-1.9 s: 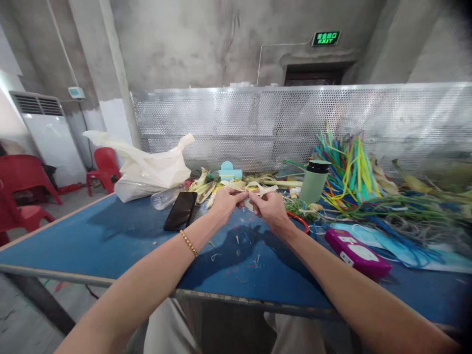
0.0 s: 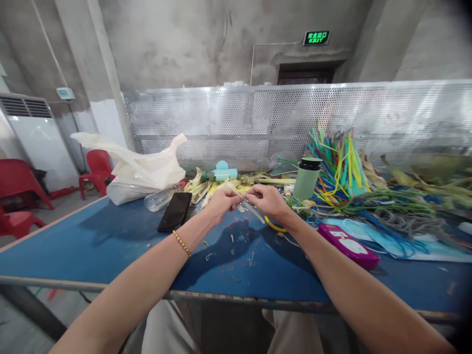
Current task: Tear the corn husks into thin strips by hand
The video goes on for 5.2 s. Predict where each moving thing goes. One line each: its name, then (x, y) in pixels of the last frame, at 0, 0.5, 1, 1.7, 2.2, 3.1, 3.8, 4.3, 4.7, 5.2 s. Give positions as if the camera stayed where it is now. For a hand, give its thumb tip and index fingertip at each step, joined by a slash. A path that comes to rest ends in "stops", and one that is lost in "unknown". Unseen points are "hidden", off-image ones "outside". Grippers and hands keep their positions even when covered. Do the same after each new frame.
pale corn husk strip: (248, 203) (246, 205) (245, 205) (250, 210) (252, 213) (248, 202) (247, 205) (245, 206) (247, 208) (246, 212)
left hand: (246, 196)/(237, 202) (246, 197)/(239, 203) (242, 202)/(240, 203) (250, 202)/(247, 207) (252, 206)/(248, 209) (246, 203)/(245, 202) (246, 203)/(243, 204) (243, 205)/(243, 205) (249, 206)/(246, 204) (249, 210)/(244, 208)
right hand: (247, 196)/(246, 200) (247, 196)/(246, 199) (248, 198)/(247, 201) (245, 197)/(247, 200) (246, 198)/(246, 200) (251, 187)/(248, 192) (248, 196)/(245, 201) (248, 196)/(244, 200) (245, 196)/(246, 199) (243, 199)/(246, 203)

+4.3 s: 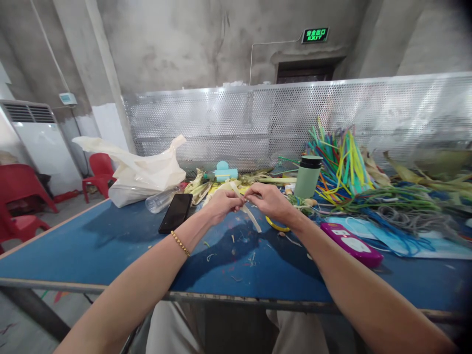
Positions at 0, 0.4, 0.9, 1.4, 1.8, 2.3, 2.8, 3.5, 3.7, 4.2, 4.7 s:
pale corn husk strip: (246, 206) (248, 208) (246, 212) (246, 213) (249, 211) (246, 205) (247, 202) (243, 195) (241, 196) (240, 192) (241, 190)
left hand: (243, 205)/(243, 205) (249, 206)/(247, 204) (249, 210)/(245, 209) (247, 213)/(245, 211) (252, 209)/(246, 210) (243, 201)/(243, 203) (248, 202)/(246, 205) (249, 201)/(247, 202) (250, 201)/(249, 201) (242, 192)/(239, 189) (245, 192)/(240, 193)
right hand: (248, 196)/(245, 200) (245, 196)/(247, 199) (243, 199)/(246, 203) (243, 201)/(243, 204) (243, 198)/(245, 203) (247, 200)/(246, 203) (248, 198)/(247, 201) (248, 195)/(247, 198) (248, 193)/(246, 196) (241, 195)/(240, 197) (238, 197)/(242, 202)

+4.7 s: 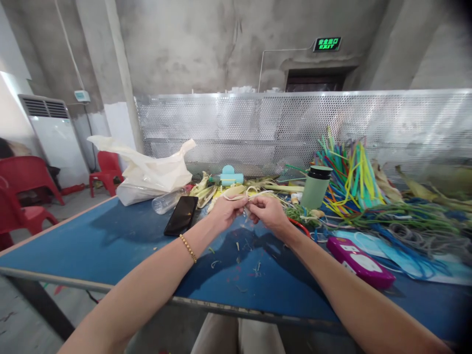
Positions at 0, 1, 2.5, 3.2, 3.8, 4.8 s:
pale corn husk strip: (248, 198) (245, 214) (247, 210) stops
left hand: (252, 201)/(247, 200) (249, 202)/(241, 203) (250, 208)/(248, 209) (255, 208)/(251, 209) (256, 211)/(253, 212) (252, 209)/(253, 207)
right hand: (245, 204)/(249, 210) (243, 212)/(247, 216) (250, 208)/(250, 212) (251, 202)/(252, 210) (249, 204)/(252, 208) (259, 195)/(258, 201)

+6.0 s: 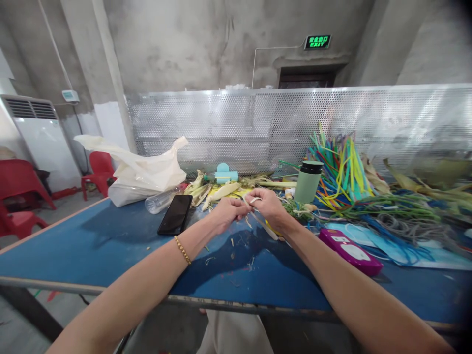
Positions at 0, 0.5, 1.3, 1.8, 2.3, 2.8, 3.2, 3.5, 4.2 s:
pale corn husk strip: (250, 207) (247, 203) (248, 200) (248, 200) (247, 202) (240, 201) (240, 205) (238, 205) (236, 205)
left hand: (255, 210)/(250, 214) (249, 204)/(244, 208) (246, 204)/(247, 204) (244, 205)/(244, 204) (249, 201)/(244, 204) (241, 196)/(237, 195) stops
right hand: (245, 197)/(246, 203) (244, 196)/(245, 201) (244, 198)/(247, 202) (245, 200)/(246, 203) (246, 194)/(248, 199) (239, 198)/(247, 211) (237, 205)/(243, 211) (238, 208)/(242, 212) (239, 199)/(245, 210)

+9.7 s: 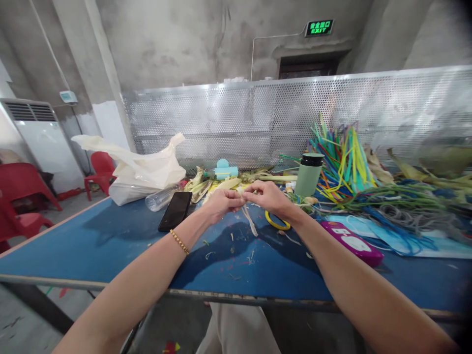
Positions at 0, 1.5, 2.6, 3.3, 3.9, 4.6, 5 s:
pale corn husk strip: (245, 206) (241, 195) (241, 192) (242, 189) (241, 191) (240, 196) (240, 197)
left hand: (249, 203)/(245, 204) (239, 193)/(236, 190) (243, 191)/(241, 194) (245, 190)/(241, 192) (241, 191)/(237, 191) stops

